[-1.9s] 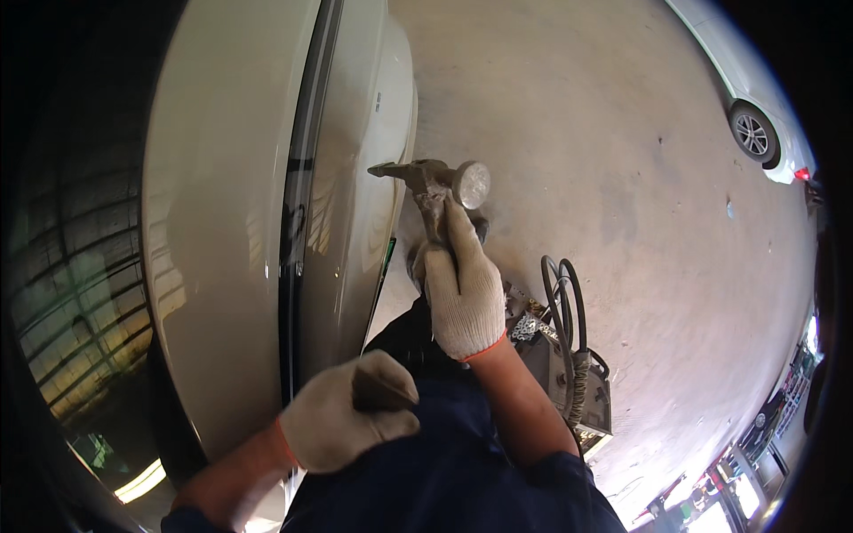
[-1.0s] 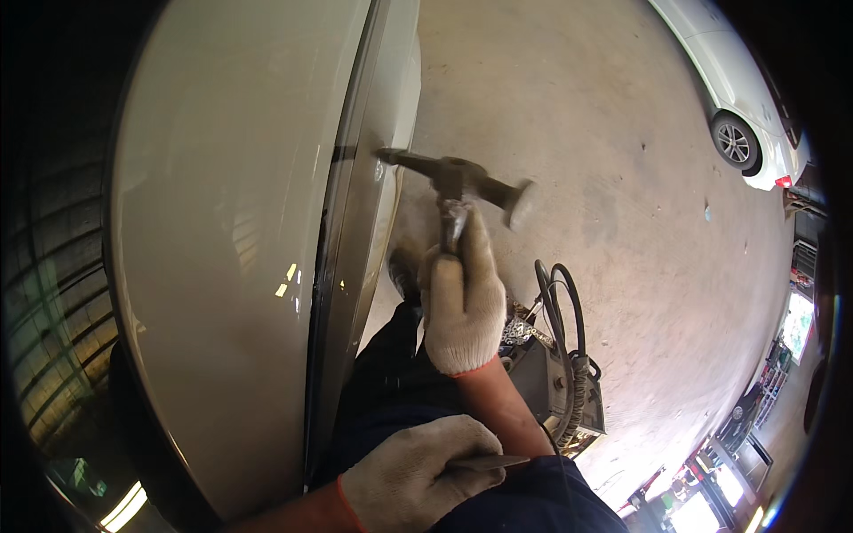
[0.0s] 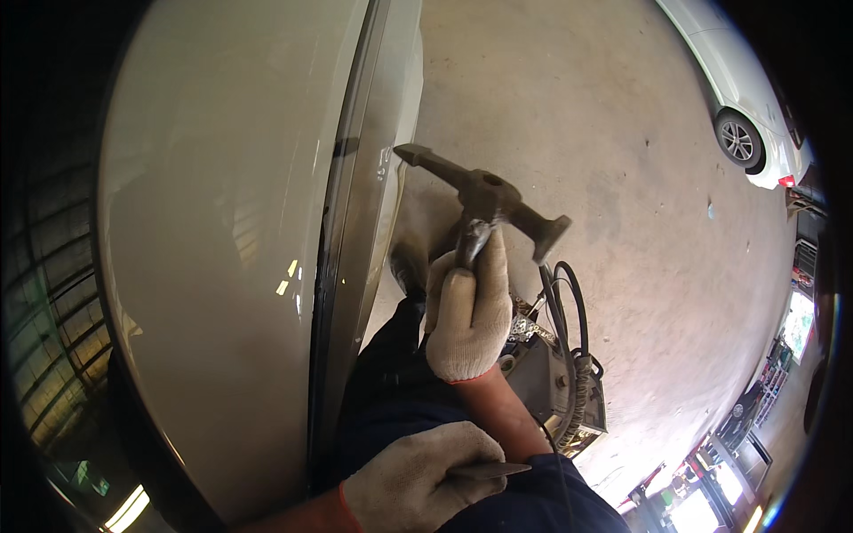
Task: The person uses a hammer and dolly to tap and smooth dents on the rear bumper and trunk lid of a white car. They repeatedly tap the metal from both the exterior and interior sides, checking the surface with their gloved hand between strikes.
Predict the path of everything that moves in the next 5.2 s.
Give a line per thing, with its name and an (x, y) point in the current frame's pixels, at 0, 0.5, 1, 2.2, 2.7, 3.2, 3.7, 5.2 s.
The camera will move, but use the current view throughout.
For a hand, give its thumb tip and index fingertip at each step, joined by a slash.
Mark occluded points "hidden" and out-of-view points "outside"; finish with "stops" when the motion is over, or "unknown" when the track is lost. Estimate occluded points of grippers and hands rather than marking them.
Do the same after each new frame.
metal body hammer: (485, 207) (463, 213) (472, 218) (456, 221) (451, 204) (448, 204) (477, 250) (641, 108)
flat metal body spoon: (489, 470) (488, 466) (486, 467) (479, 466) (474, 465) (457, 468) (418, 427) (617, 137)
left hand: (492, 484)/(497, 469) (489, 483)/(495, 469) (488, 482)/(493, 467) (480, 478)/(488, 461) (471, 476)/(484, 463) (459, 473)/(481, 464) (459, 425)/(453, 416) (407, 243)/(349, 219)
right hand: (449, 269)/(469, 222) (443, 283)/(462, 236) (458, 275)/(474, 220) (435, 281)/(450, 238) (435, 268)/(453, 223) (436, 265)/(454, 215) (457, 280)/(455, 291) (650, 131)/(644, 134)

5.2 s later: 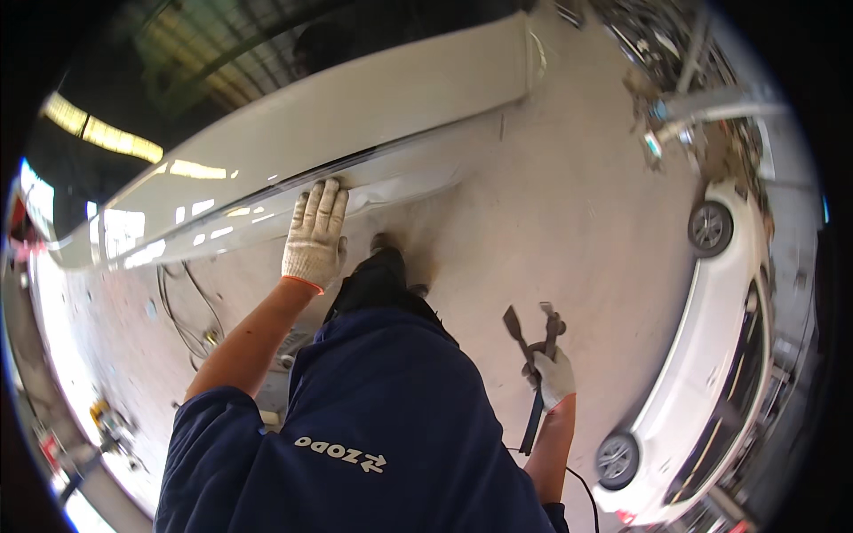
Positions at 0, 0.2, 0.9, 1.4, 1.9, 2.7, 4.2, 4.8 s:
metal body hammer: (552, 333) (549, 287) (514, 244) (457, 268) (431, 198) (431, 157) (455, 287) (498, 246)
flat metal body spoon: (517, 332) (519, 310) (518, 294) (460, 333) (409, 382) (472, 397) (428, 326) (494, 282)
left hand: (350, 237)/(349, 189) (381, 240)/(353, 193) (476, 292)/(460, 277) (453, 308)/(461, 282) (409, 370)/(427, 368) (471, 390)/(484, 394) (421, 316)/(439, 302) (200, 250)/(171, 266)
right hand: (541, 349)/(536, 347) (548, 319)/(543, 320) (538, 269)/(536, 272) (492, 283)/(490, 273) (467, 223)/(462, 203) (459, 197)/(453, 181) (475, 305)/(474, 291) (528, 258)/(532, 253)

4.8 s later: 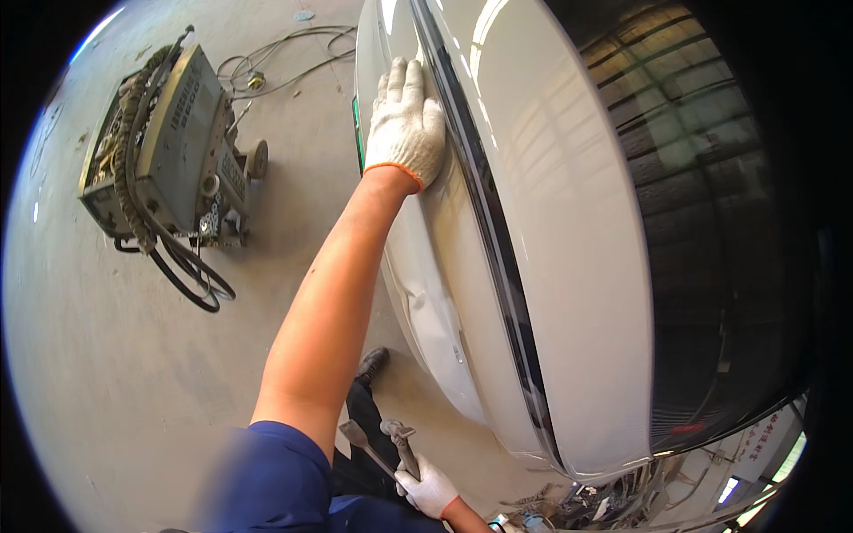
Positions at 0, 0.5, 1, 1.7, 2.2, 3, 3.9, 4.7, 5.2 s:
metal body hammer: (400, 440) (417, 456) (419, 434) (436, 408) (509, 353) (541, 343) (529, 312) (538, 343) (519, 357)
flat metal body spoon: (360, 441) (364, 426) (382, 435) (336, 353) (244, 394) (246, 411) (253, 416) (257, 411) (255, 408)
left hand: (434, 109)/(422, 67) (497, 358)/(484, 295) (466, 310)/(459, 245) (338, 354)/(355, 354) (247, 393)/(247, 394) (251, 410)/(253, 416) (257, 415)/(259, 418) (260, 410)/(262, 415) (260, 408)/(261, 413)
right hand: (396, 473)/(400, 474) (409, 464)/(416, 463) (419, 465)/(426, 466) (428, 441)/(449, 419) (485, 404)/(503, 392) (493, 385)/(511, 390) (490, 365)/(504, 371) (495, 391)/(508, 395) (481, 402)/(513, 371)

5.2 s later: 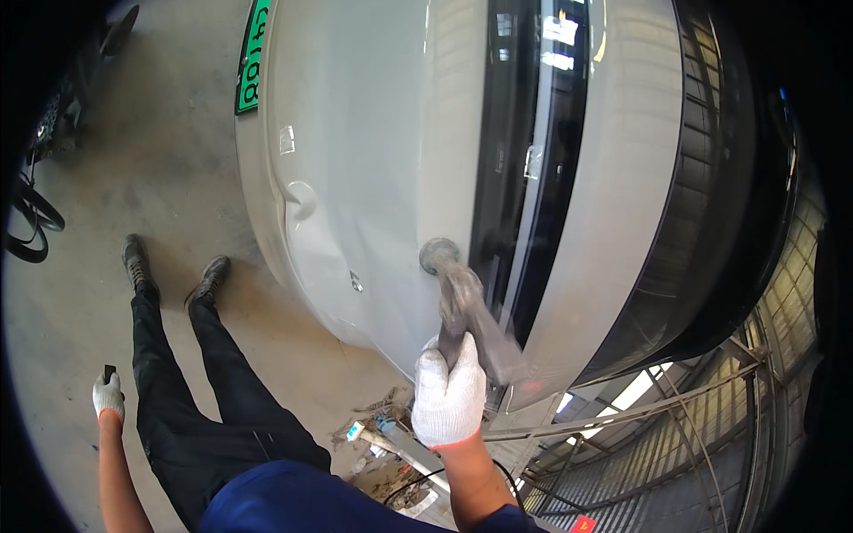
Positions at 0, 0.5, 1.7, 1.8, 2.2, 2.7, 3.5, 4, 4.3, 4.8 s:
metal body hammer: (460, 296) (464, 308) (405, 343) (400, 336) (360, 356) (347, 398) (374, 294) (363, 288) (370, 264) (366, 297)
flat metal body spoon: (108, 373) (110, 375) (100, 371) (97, 366) (164, 331) (223, 273) (80, 376) (69, 382) (100, 341) (60, 371)
left hand: (113, 372)/(116, 378) (113, 373)/(116, 379) (105, 369)/(107, 374) (104, 366)/(105, 371) (170, 329)/(159, 272) (329, 289)/(398, 203) (157, 366)/(145, 338) (80, 393)/(74, 390) (104, 354)/(99, 354) (63, 381)/(61, 377)
right hand: (422, 353)/(446, 310) (423, 362)/(436, 346) (397, 383)/(416, 366) (392, 383)/(414, 369) (370, 403)/(391, 389) (354, 437)/(359, 425) (373, 369)/(398, 349) (359, 357)/(382, 343) (354, 349)/(379, 339) (361, 359)/(389, 350)

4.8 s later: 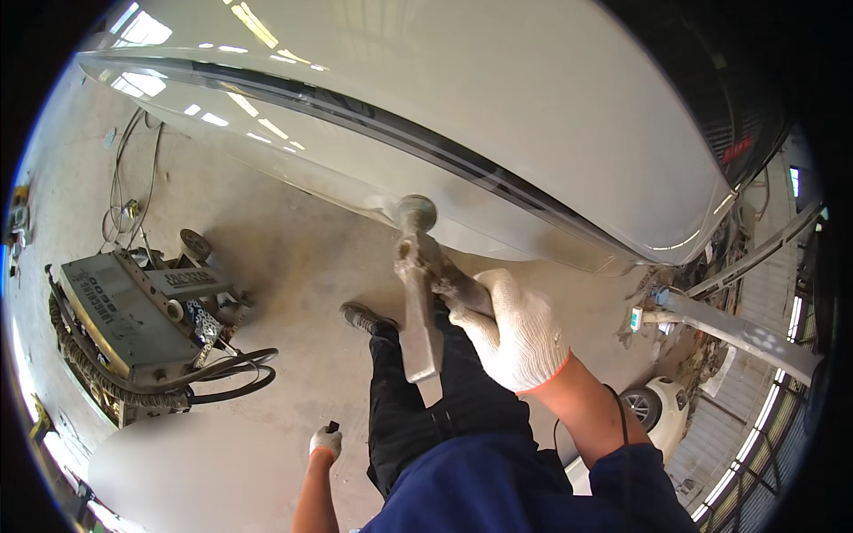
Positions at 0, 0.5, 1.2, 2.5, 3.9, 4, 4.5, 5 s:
metal body hammer: (422, 260) (434, 254) (544, 269) (491, 179) (537, 294) (522, 305) (556, 328) (572, 338)
flat metal body spoon: (332, 428) (346, 400) (345, 417) (362, 400) (378, 360) (381, 362) (498, 376) (566, 367)
left hand: (336, 433)/(335, 431) (349, 406)/(349, 407) (348, 421)/(347, 417) (363, 406)/(362, 402) (383, 360)/(382, 362) (390, 359)/(400, 357) (448, 431)/(397, 413) (426, 174)/(351, 155)
right hand: (452, 307)/(478, 283) (456, 313)/(481, 281) (528, 308)/(530, 278) (503, 265)/(504, 194) (553, 339)/(553, 317) (534, 360)/(537, 343) (583, 358)/(582, 340) (603, 349)/(601, 332)

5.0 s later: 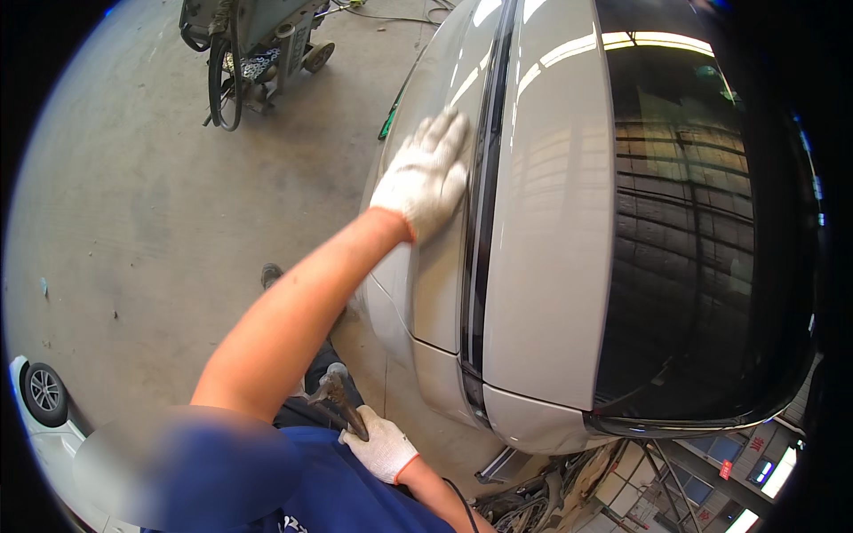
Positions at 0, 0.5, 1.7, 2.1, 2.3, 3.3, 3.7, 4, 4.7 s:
metal body hammer: (339, 393) (352, 381) (351, 393) (320, 361) (279, 321) (381, 183) (392, 180) (374, 169) (271, 127)
flat metal body spoon: (307, 402) (323, 388) (332, 408) (279, 351) (239, 310) (146, 161) (123, 225) (168, 113) (158, 112)
left hand: (460, 165)/(460, 117) (448, 242)/(446, 182) (452, 197)/(423, 158) (285, 284)/(298, 277) (217, 272)/(228, 267) (146, 166)/(149, 168) (132, 215)/(132, 219) (168, 115)/(172, 117) (172, 114)/(167, 117)
right hand: (345, 431)/(358, 423) (356, 421)/(367, 412) (358, 432)/(371, 417) (319, 406)/(338, 400) (269, 373)/(293, 372) (365, 230)/(388, 245) (366, 219)/(389, 236) (364, 208)/(387, 227) (200, 144)/(194, 161)

